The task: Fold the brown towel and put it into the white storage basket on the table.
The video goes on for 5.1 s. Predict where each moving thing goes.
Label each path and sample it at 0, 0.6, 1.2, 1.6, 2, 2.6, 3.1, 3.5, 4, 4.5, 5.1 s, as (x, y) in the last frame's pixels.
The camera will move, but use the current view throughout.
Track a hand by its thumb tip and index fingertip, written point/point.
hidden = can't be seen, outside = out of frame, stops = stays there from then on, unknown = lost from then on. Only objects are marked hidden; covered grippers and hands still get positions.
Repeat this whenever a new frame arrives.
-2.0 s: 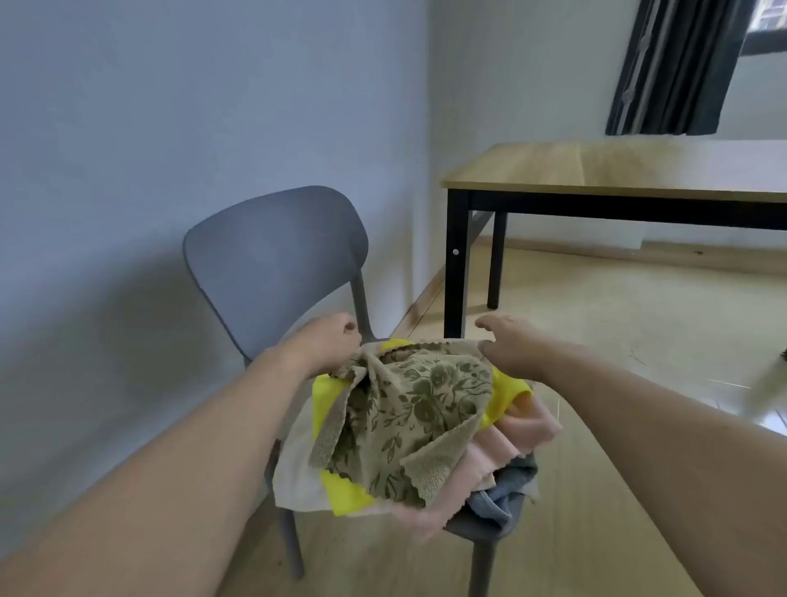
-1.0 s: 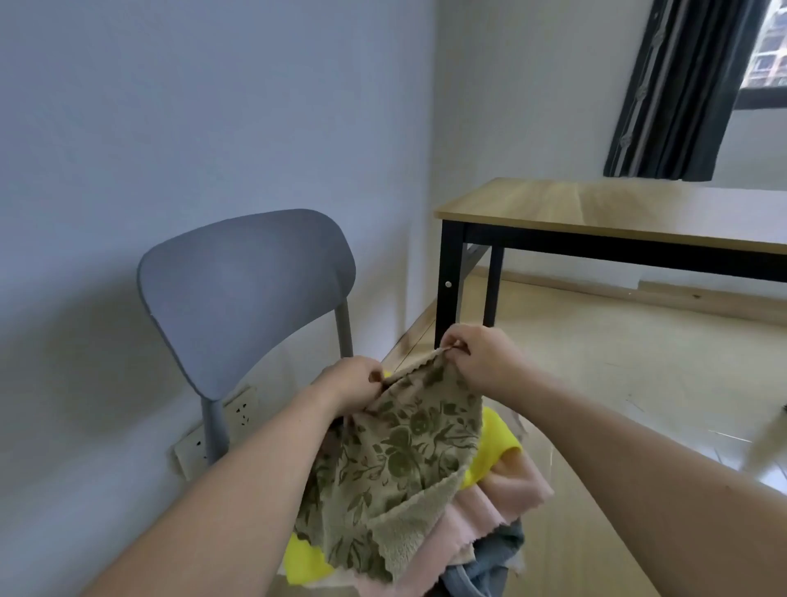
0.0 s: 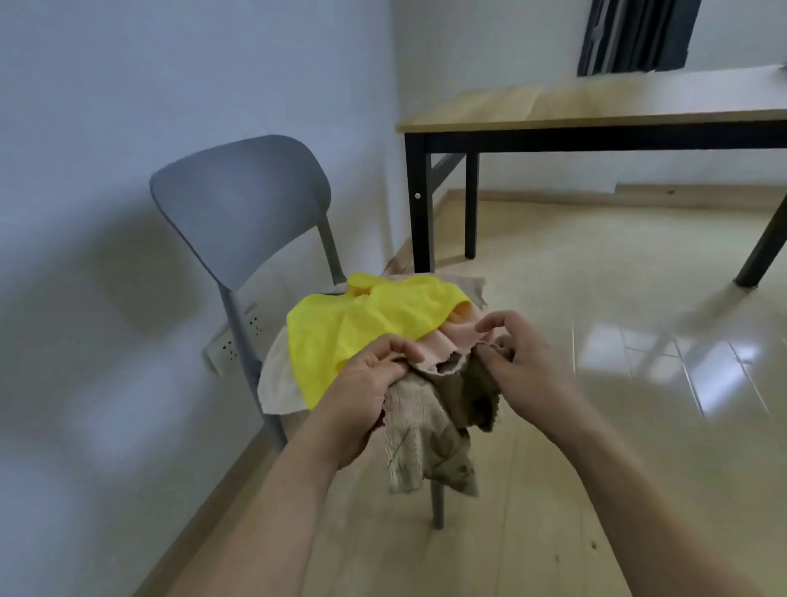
brown floral towel: (433, 416) (443, 408) (435, 411) (450, 410) (457, 400) (451, 408) (446, 413) (439, 420) (435, 427) (427, 379) (354, 194)
left hand: (406, 364)/(425, 357) (392, 375)/(422, 353) (426, 359)/(393, 388) (419, 384)/(413, 392) (393, 346)/(392, 342) (384, 340)/(390, 340) (382, 351)/(398, 348) (359, 339)/(370, 337) (352, 326)/(365, 327) (327, 292)/(355, 277) (300, 120)/(313, 112)
right hand: (480, 339)/(472, 332) (502, 369)/(480, 379) (430, 443)/(450, 357) (482, 380)/(486, 383) (509, 345)/(515, 347) (497, 360)/(494, 353) (492, 368)/(491, 358) (488, 386)/(508, 373) (487, 377)/(503, 368) (469, 285)/(467, 293) (409, 106)/(403, 108)

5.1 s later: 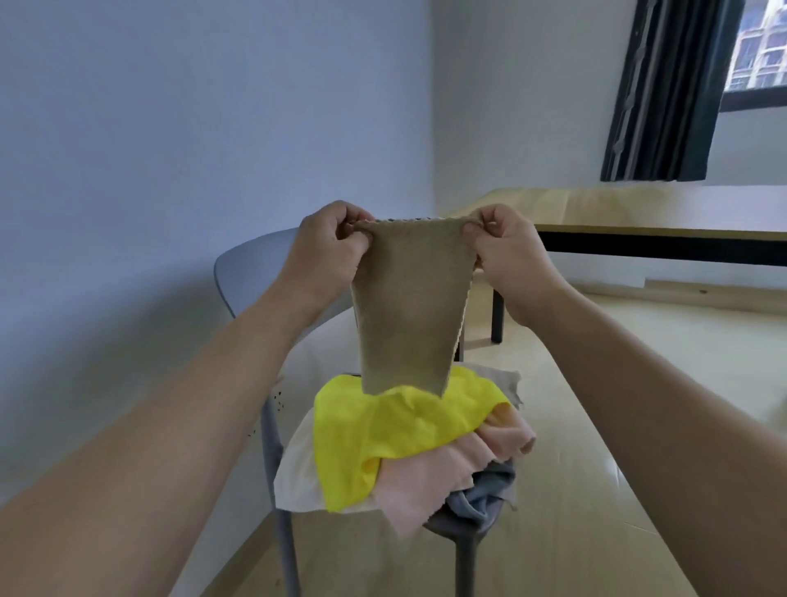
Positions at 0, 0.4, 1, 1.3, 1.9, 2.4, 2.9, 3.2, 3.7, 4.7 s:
brown floral towel: (412, 305) (444, 485) (435, 449) (438, 454) (430, 339) (443, 444) (442, 427) (444, 426) (454, 421) (498, 205)
left hand: (366, 233)/(379, 228) (402, 521)/(416, 521) (386, 399)/(397, 405) (399, 402)/(402, 401) (398, 322)/(389, 325) (407, 458)/(410, 455) (405, 403)/(407, 410) (408, 399)/(403, 406) (429, 380)/(423, 396) (467, 177)/(468, 196)
right hand: (465, 225)/(460, 227) (483, 478)/(493, 488) (461, 389)/(457, 391) (456, 394)/(452, 393) (469, 312)/(456, 310) (480, 455)/(485, 458) (466, 404)/(475, 421) (468, 401)/(470, 411) (485, 369)/(481, 387) (526, 174)/(525, 190)

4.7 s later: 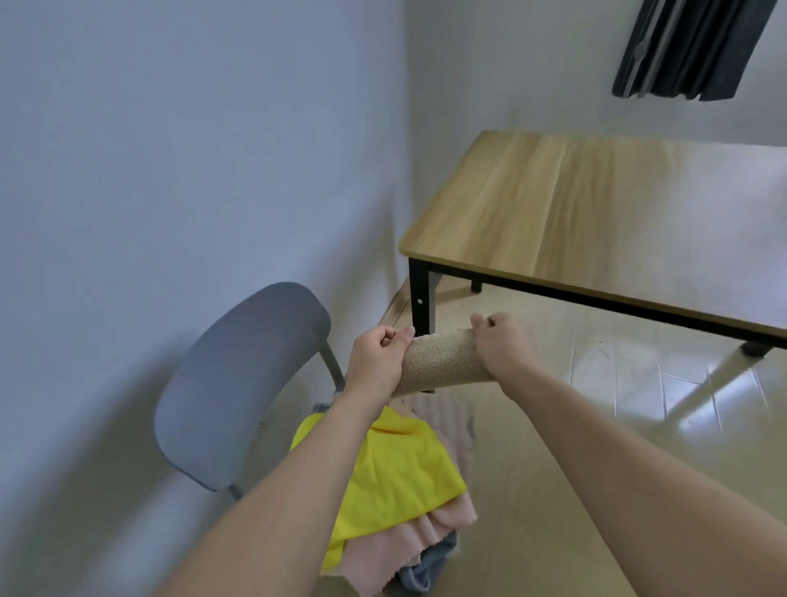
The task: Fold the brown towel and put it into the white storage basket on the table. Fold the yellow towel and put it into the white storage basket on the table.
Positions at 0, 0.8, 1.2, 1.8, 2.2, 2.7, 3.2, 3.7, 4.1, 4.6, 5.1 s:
brown floral towel: (443, 361) outside outside outside outside outside outside outside outside hidden hidden
left hand: (411, 322)/(412, 346) outside outside outside outside outside outside outside outside outside outside
right hand: (479, 311)/(475, 337) outside outside outside outside outside outside outside outside outside outside

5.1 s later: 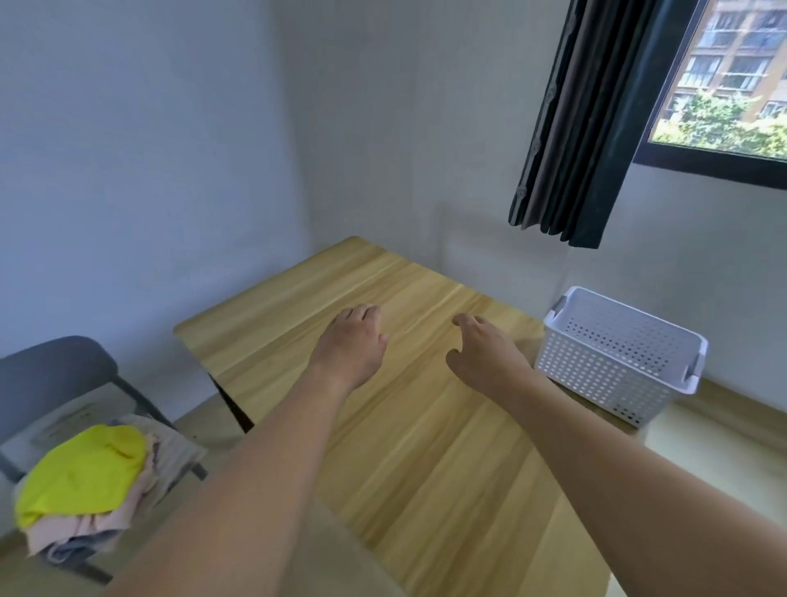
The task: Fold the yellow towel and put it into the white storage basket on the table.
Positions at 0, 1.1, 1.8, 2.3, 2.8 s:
yellow towel: (84, 470) (84, 470) (84, 470) (91, 485) (85, 484)
left hand: (386, 331)/(376, 304) outside outside/(13, 392) (122, 426)/(133, 425) (109, 421)/(117, 421)
right hand: (457, 350)/(455, 321) (20, 355)/(47, 336) (32, 406)/(57, 397) (123, 450)/(137, 451) (121, 453)/(139, 445)

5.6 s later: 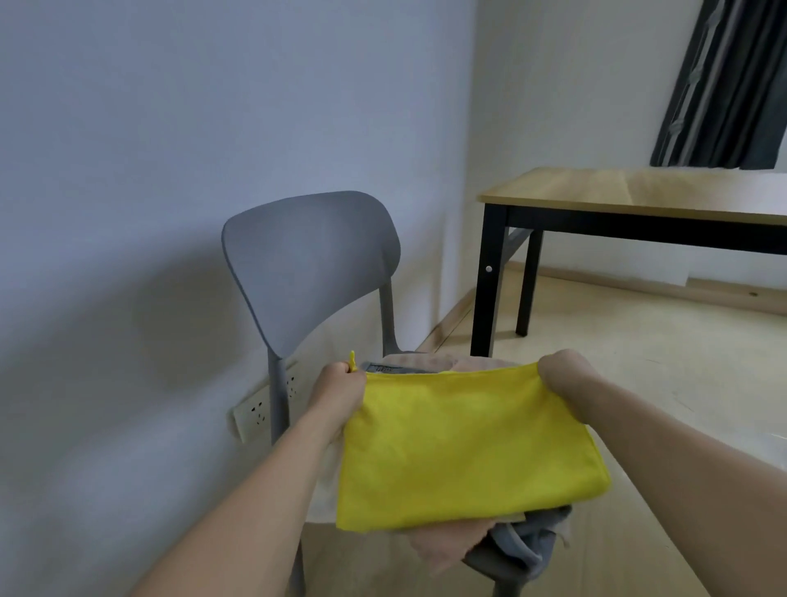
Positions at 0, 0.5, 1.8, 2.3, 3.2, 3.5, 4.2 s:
yellow towel: (465, 446) (464, 453) (422, 549) (461, 542) outside outside outside
left hand: (359, 374)/(360, 385) (354, 397)/(369, 398) (238, 474)/(263, 463) (260, 441)/(282, 424) (293, 467)/(282, 515) (395, 520)/(465, 537) (422, 478)/(404, 477)
right hand: (542, 370)/(542, 371) (516, 383)/(517, 385) (554, 471)/(538, 459) (633, 407)/(605, 387) (545, 464)/(530, 447) (510, 474)/(490, 484) (448, 568)/(453, 487)

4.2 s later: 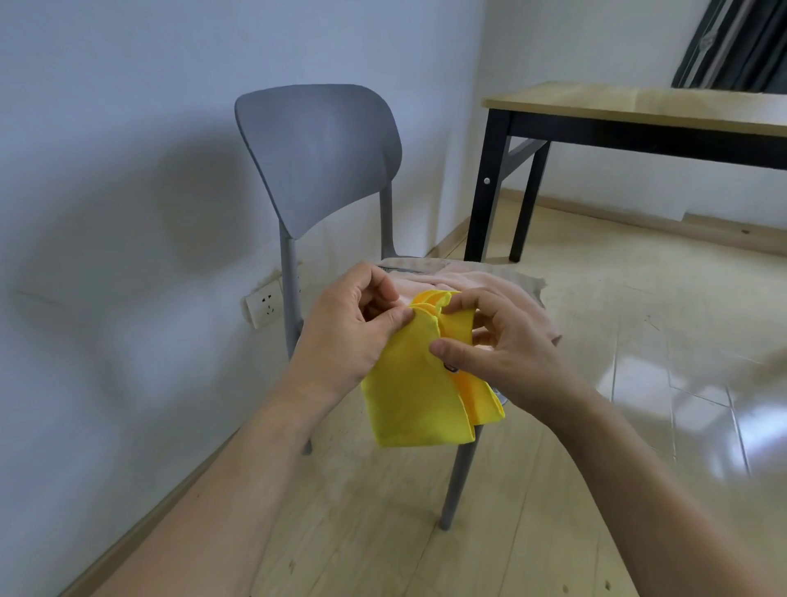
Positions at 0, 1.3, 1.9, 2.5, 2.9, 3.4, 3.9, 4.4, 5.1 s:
yellow towel: (424, 379) (450, 404) (455, 400) (447, 417) (478, 273) (459, 360) (451, 338) (454, 344) (448, 326)
left hand: (412, 309)/(399, 300) (390, 326)/(376, 328) (432, 326)/(389, 342) (408, 344)/(393, 344) (410, 242)/(425, 231) (410, 391)/(411, 383) (413, 317)/(405, 330) (421, 313)/(419, 316) (404, 281)/(421, 282)
right hand: (428, 344)/(436, 308) (468, 347)/(481, 348) (493, 326)/(513, 335) (489, 343)/(492, 346) (541, 243)/(529, 227) (510, 404)/(512, 390) (482, 302)/(488, 306) (488, 314)/(486, 322) (477, 287)/(460, 275)

